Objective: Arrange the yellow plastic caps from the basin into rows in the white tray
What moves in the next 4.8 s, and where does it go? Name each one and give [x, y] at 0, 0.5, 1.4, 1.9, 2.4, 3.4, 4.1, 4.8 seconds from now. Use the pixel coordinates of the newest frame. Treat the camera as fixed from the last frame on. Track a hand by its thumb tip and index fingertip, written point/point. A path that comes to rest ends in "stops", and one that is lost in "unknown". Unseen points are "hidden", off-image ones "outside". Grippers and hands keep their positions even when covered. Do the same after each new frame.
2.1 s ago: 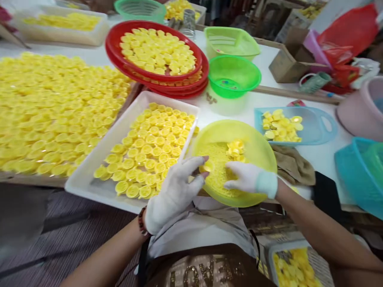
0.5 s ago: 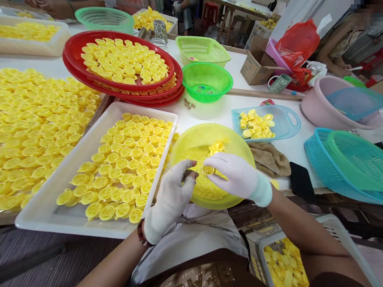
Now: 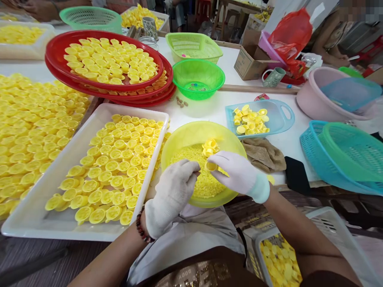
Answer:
yellow plastic cap: [211, 166] [195, 174] [38, 229] [56, 217] [54, 217] hidden hidden hidden
yellow plastic cap: hidden hidden hidden hidden hidden [208, 154] [207, 158] [193, 169]
left hand: [195, 172]/[200, 174] [193, 172]/[195, 165] [36, 219]/[49, 221] [27, 224]/[46, 218] [38, 229]/[44, 233] [58, 201]/[56, 207] [198, 177]/[201, 173] [195, 176]/[197, 166]
right hand: [212, 170]/[207, 165] [199, 178]/[192, 172] [47, 235]/[26, 239] [65, 220]/[53, 221] [74, 203]/[62, 203] [208, 157]/[206, 150] [214, 159]/[212, 154] [210, 176]/[211, 175]

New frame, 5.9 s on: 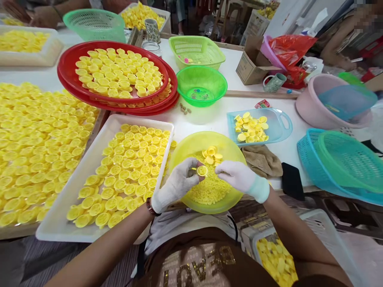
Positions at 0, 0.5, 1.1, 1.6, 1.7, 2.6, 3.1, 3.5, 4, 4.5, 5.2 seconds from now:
yellow plastic cap: [202, 171] [197, 177] [82, 195] [93, 195] [92, 196] hidden hidden hidden hidden hidden hidden
yellow plastic cap: hidden hidden hidden hidden hidden [213, 159] [211, 155] [197, 178] [196, 173] [207, 169] [214, 167]
left hand: [202, 175]/[202, 167] [191, 186]/[190, 166] [121, 206]/[113, 200] [122, 217]/[117, 212] [120, 217]/[116, 213] [197, 202]/[194, 194] [204, 169]/[207, 161] [197, 184]/[198, 174] [195, 178]/[197, 170] [210, 175]/[206, 167] [218, 171]/[213, 165]
right hand: [218, 174]/[215, 177] [199, 178]/[195, 173] [89, 195]/[83, 194] [103, 194]/[103, 194] [102, 194]/[102, 194] [215, 160]/[212, 154] [213, 153]/[212, 155] [207, 176]/[205, 174] [212, 179]/[208, 181] [219, 172]/[215, 172] [223, 163]/[217, 164]

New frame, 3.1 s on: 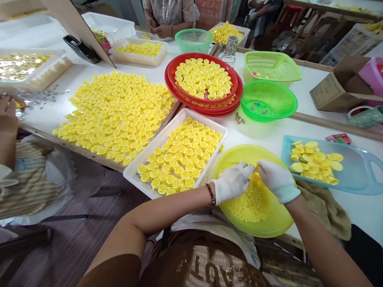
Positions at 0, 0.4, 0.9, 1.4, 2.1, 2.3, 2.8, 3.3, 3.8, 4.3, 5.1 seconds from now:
yellow plastic cap: [256, 169] [241, 185] [240, 180] [253, 181] [260, 182] [251, 179] [248, 180] [216, 130] hidden hidden hidden
yellow plastic cap: hidden hidden hidden hidden hidden hidden hidden hidden [259, 173] [257, 185] [251, 179]
left hand: [248, 180]/[253, 173] [240, 190]/[242, 182] [237, 184]/[241, 177] [257, 188]/[251, 179] [264, 189]/[259, 180] [255, 185]/[251, 176] [246, 184]/[248, 180] [219, 135]/[217, 134] [221, 133]/[222, 128] [253, 186]/[264, 183] [243, 180]/[248, 178]
right hand: [259, 168]/[256, 170] [249, 188]/[245, 185] [254, 194]/[249, 193] [265, 190]/[260, 188] [274, 183]/[265, 180] [249, 198]/[247, 199] [256, 181]/[247, 181] [246, 200]/[247, 204] [260, 180]/[258, 178] [263, 180]/[258, 179] [256, 184]/[251, 179]

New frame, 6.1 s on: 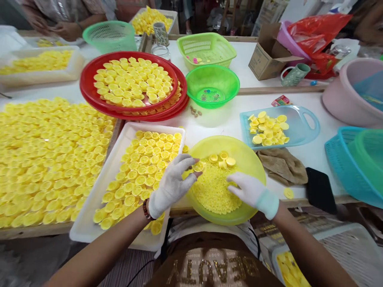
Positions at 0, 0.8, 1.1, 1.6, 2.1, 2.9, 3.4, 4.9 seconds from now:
yellow plastic cap: [198, 167] [169, 150] hidden hidden hidden hidden hidden hidden
yellow plastic cap: hidden [212, 158] [214, 162] [206, 172] [214, 176] [173, 155] [171, 155] hidden
yellow plastic cap: hidden hidden hidden hidden hidden [220, 163] [222, 166] [213, 178]
left hand: [198, 171]/[197, 162] [174, 153]/[174, 146] [204, 168]/[205, 159] [207, 176]/[210, 168] [209, 179]/[215, 175] [176, 159]/[173, 153] [175, 159]/[175, 149] [214, 186]/[213, 174]
right hand: [229, 185]/[226, 184] [214, 159]/[214, 157] [213, 165]/[213, 159] [223, 186]/[223, 180] [218, 183]/[215, 180] [221, 167]/[222, 162] [227, 165]/[222, 164] [230, 188]/[228, 189]

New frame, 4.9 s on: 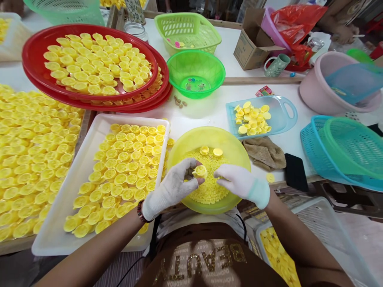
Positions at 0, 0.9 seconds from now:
yellow plastic cap: [200, 171] [146, 163]
yellow plastic cap: [218, 152] [201, 153]
left hand: [202, 179]/[201, 167] [151, 167]/[150, 157]
right hand: [218, 180]/[216, 180] [205, 153]/[207, 157]

